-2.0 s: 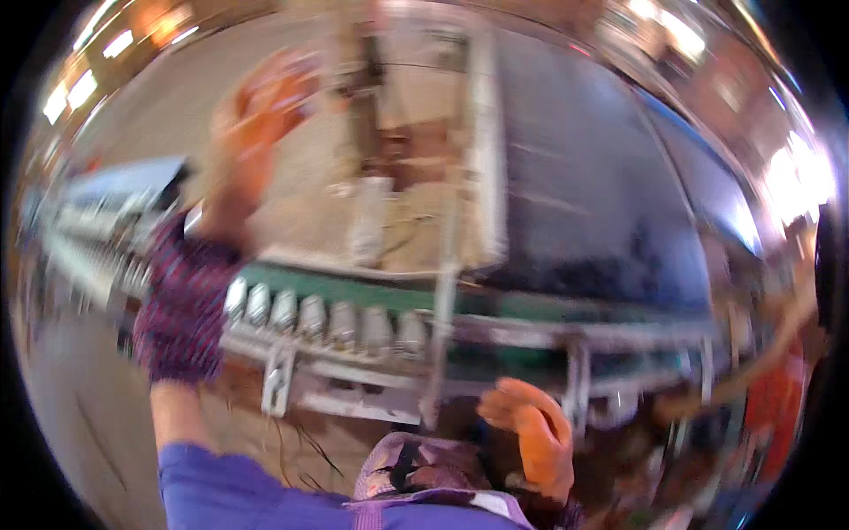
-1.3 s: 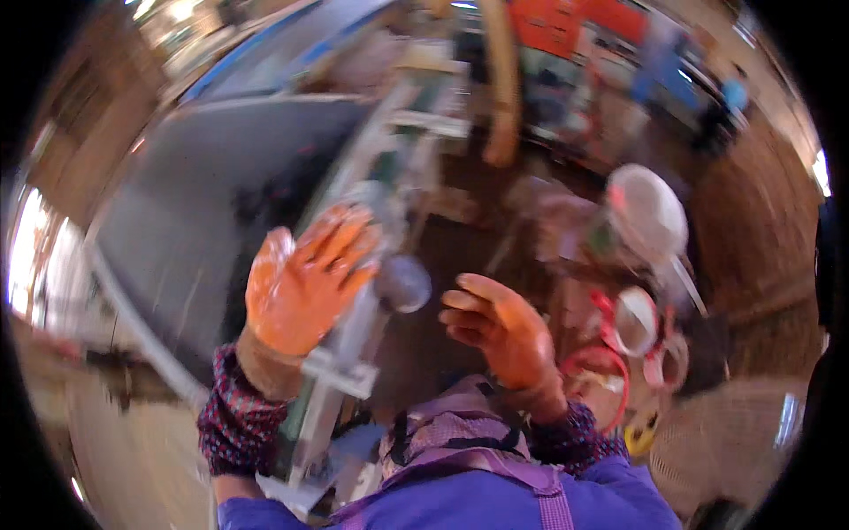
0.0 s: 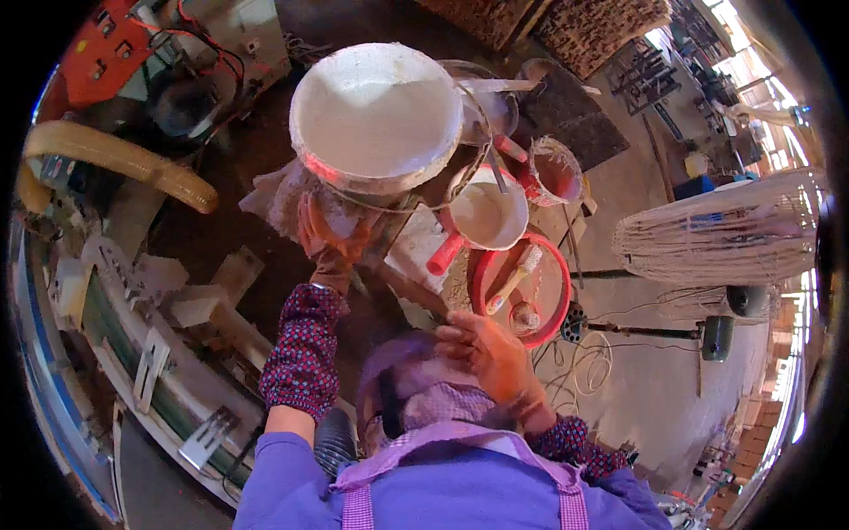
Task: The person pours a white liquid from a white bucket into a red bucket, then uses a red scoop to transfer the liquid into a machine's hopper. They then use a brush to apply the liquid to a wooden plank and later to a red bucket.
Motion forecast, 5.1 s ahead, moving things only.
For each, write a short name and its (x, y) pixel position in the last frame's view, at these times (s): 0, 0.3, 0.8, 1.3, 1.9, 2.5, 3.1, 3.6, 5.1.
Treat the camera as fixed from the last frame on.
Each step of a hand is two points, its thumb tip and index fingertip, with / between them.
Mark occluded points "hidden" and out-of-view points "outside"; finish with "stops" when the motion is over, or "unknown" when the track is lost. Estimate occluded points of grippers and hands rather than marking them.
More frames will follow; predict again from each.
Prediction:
white bucket: (377, 119) (377, 119) (377, 119) (377, 119) (377, 119) (389, 122) (386, 109) (350, 66) (407, 126)
red scoop with handle: (486, 211) (486, 211) (486, 211) (505, 203) (566, 219) (222, 25) (259, 102) (281, 101) (339, 89)
left hand: (365, 218)/(322, 196) (362, 206)/(334, 185) (288, 171)/(284, 162) (431, 286)/(434, 263) (514, 321)/(532, 314) (209, 66)/(244, 59) (250, 138)/(263, 146) (250, 130)/(255, 140) (290, 111)/(294, 122)
right hand: (486, 323)/(457, 317) (482, 311)/(455, 312) (491, 281)/(469, 283) (497, 252)/(472, 251) (502, 320)/(479, 322) (459, 159)/(471, 164) (454, 138)/(463, 143) (447, 80)/(447, 98) (477, 181)/(471, 194)

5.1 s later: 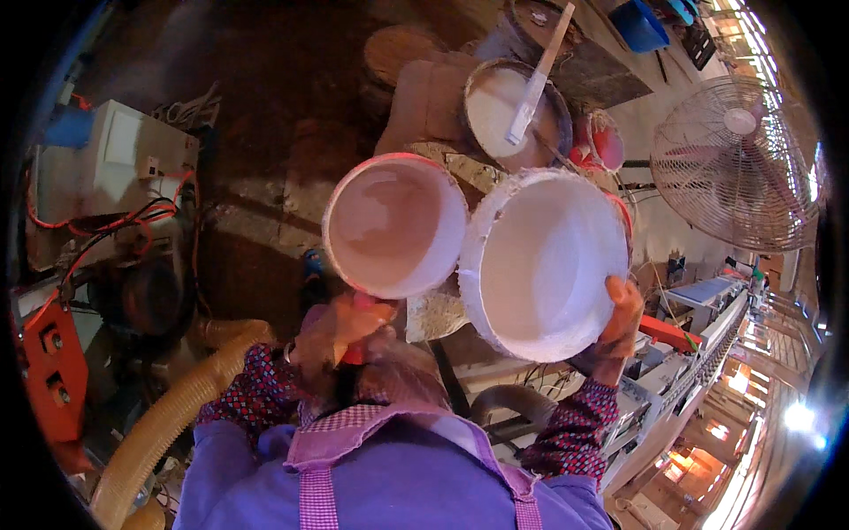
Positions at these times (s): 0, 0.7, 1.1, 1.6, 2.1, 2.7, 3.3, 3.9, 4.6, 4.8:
white bucket: (544, 265) (481, 259) (447, 260) (405, 252) (372, 250) (358, 246) (365, 244) (394, 249) (421, 251) (433, 252)
red scoop with handle: (394, 227) (359, 249) (355, 248) (338, 245) (328, 243) (330, 239) (334, 240) (349, 239) (350, 240) (358, 241)
left hand: (389, 308)/(390, 303) (356, 324)/(362, 321) (349, 315)/(354, 322) (342, 308)/(346, 312) (335, 306)/(338, 315) (340, 299)/(338, 307) (339, 301)/(340, 304) (343, 305)/(348, 305) (341, 304)/(341, 312) (342, 305)/(344, 316)
right hand: (611, 280)/(599, 278) (601, 255)/(600, 249) (575, 250)/(587, 235) (538, 239)/(563, 222) (508, 239)/(535, 219) (486, 234)/(519, 214) (494, 239)/(525, 216) (524, 250)/(551, 226) (555, 254)/(576, 230) (569, 253)/(583, 231)

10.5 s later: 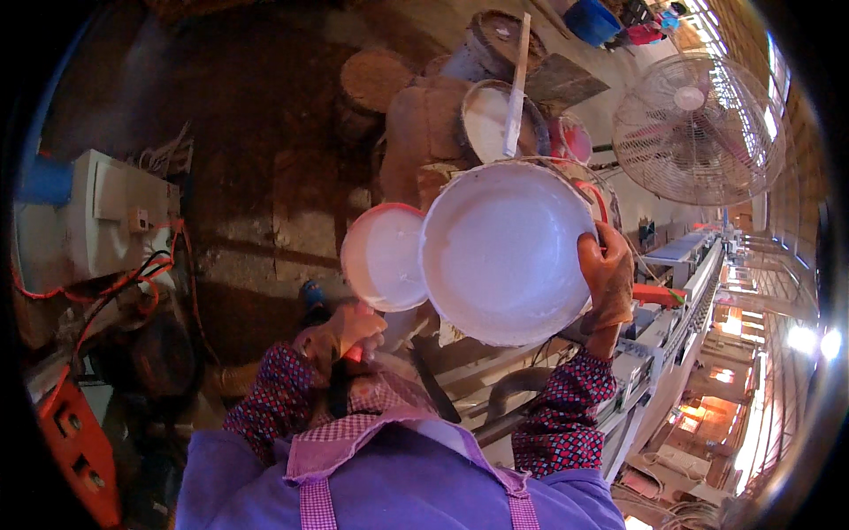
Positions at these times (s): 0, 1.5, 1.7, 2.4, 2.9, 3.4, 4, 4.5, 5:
white bucket: (509, 253) (549, 236) stops
red scoop with handle: (385, 258) (360, 266) (383, 259) (426, 253) (423, 251) (425, 250) (413, 254) (331, 274) (237, 346)
wooden-handled brush: hidden (570, 199) (570, 213) (553, 149) (532, 237) (549, 303) (576, 181) (570, 294) (369, 265)
left hand: (383, 324)/(379, 322) (389, 329)/(385, 333) (403, 338)/(400, 342) (432, 330)/(427, 337) (425, 327)/(423, 329) (428, 319)/(423, 322) (424, 333)/(424, 331) (385, 343)/(386, 340) (322, 420)/(324, 400)
right hand: (591, 236)/(593, 223) (583, 215)/(582, 216) (565, 230)/(564, 233) (593, 169)/(585, 157) (591, 267)/(570, 226) (590, 320)/(585, 291) (626, 217)/(615, 204) (622, 301)/(612, 287) (431, 305)/(420, 285)

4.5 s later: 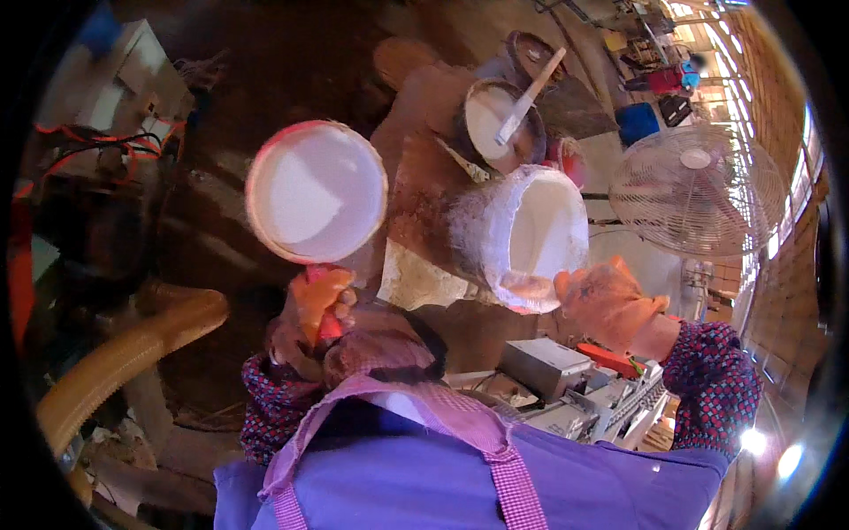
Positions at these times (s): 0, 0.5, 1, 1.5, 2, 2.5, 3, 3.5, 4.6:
red scoop with handle: (317, 193) (205, 228) (88, 387) (143, 488) (173, 518) outside hidden hidden hidden
wooden-handled brush: (536, 286) (359, 155) (115, 197) (104, 398) (124, 479) (124, 475) (125, 495) (116, 497) (103, 492)
left hand: (342, 276)/(344, 278) (253, 330)/(263, 316) (146, 412)/(153, 402) (163, 479)/(160, 456) (177, 506)/(170, 489) (153, 522)/(150, 512) outside/(130, 528) unknown
right hand: (587, 305)/(580, 289) (403, 192)/(397, 191) (117, 194)/(136, 202) (95, 388)/(114, 392) (121, 477)/(134, 479) (134, 472)/(138, 473) (136, 500)/(139, 500) (138, 515)/(134, 508) (123, 512)/(121, 509)

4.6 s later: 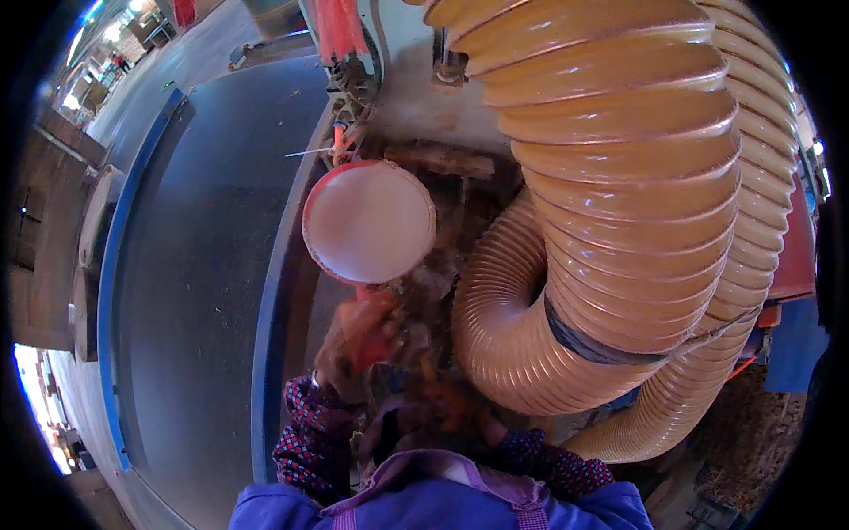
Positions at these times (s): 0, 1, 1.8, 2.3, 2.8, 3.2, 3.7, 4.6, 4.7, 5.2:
red scoop with handle: (369, 223) (368, 207) (373, 204) (374, 205) (372, 202) (372, 203) (375, 201) stops
left hand: (385, 303)/(398, 302) (400, 292)/(406, 282) (434, 307)/(422, 296) (421, 264)/(427, 279) (417, 265)/(424, 281) (416, 264)/(424, 278) (420, 274)/(425, 284) (417, 252)/(424, 274) (414, 254)/(423, 275) (416, 261)/(424, 279)
right hand: (421, 431)/(405, 405) (421, 406)/(401, 387) (441, 403)/(420, 385) (443, 402)/(423, 385) (440, 404)/(419, 388) (440, 408)/(421, 392) (441, 413)/(422, 396) (440, 405)/(424, 393) (441, 402)/(424, 391) (441, 394)/(427, 390)

